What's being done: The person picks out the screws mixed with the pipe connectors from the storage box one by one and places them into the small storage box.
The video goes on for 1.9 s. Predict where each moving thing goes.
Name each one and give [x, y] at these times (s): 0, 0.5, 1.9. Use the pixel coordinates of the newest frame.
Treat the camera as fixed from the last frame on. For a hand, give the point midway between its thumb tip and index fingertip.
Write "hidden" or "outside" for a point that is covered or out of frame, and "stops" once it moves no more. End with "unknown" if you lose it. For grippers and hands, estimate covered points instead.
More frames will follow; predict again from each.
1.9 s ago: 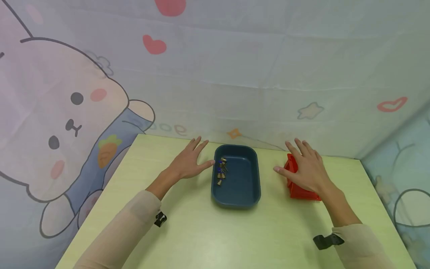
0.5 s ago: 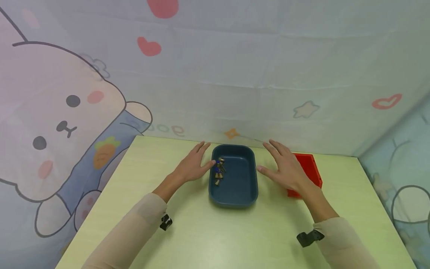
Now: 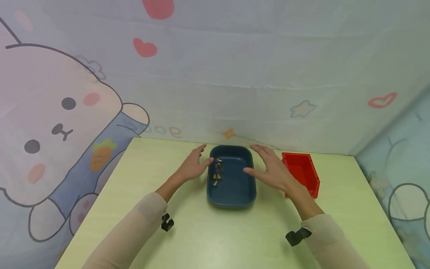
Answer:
right hand: [244, 156] [236, 157] [221, 160]

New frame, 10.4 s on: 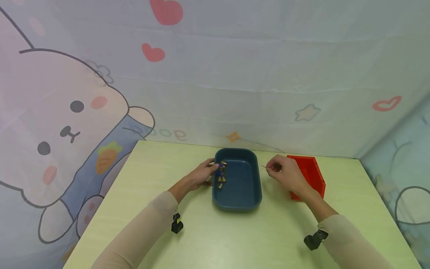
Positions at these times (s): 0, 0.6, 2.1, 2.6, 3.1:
small thin metal screw: [264, 167] [273, 164] [295, 162] [297, 162] [298, 164]
right hand: [263, 167] [271, 166] [292, 163] stops

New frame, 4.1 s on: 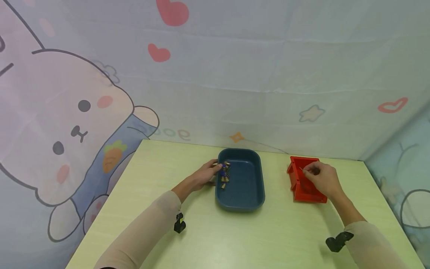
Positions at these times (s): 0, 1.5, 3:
right hand: [298, 169] [295, 172] [285, 164]

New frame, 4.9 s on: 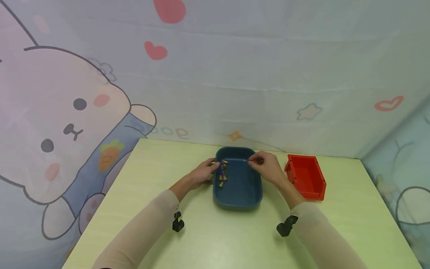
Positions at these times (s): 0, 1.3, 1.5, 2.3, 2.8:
right hand: [246, 161] [229, 160] [227, 161] [226, 163] [226, 165]

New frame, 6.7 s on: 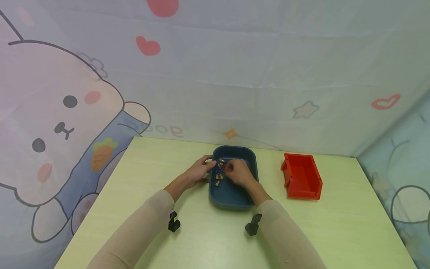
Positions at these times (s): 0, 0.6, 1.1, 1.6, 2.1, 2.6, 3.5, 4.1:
small thin metal screw: hidden hidden [223, 171] [224, 166] [232, 162] [239, 165] [249, 161] [263, 162]
right hand: [225, 170] [225, 170] [223, 169] [225, 164] [233, 162] [239, 164] [249, 161] [262, 161]

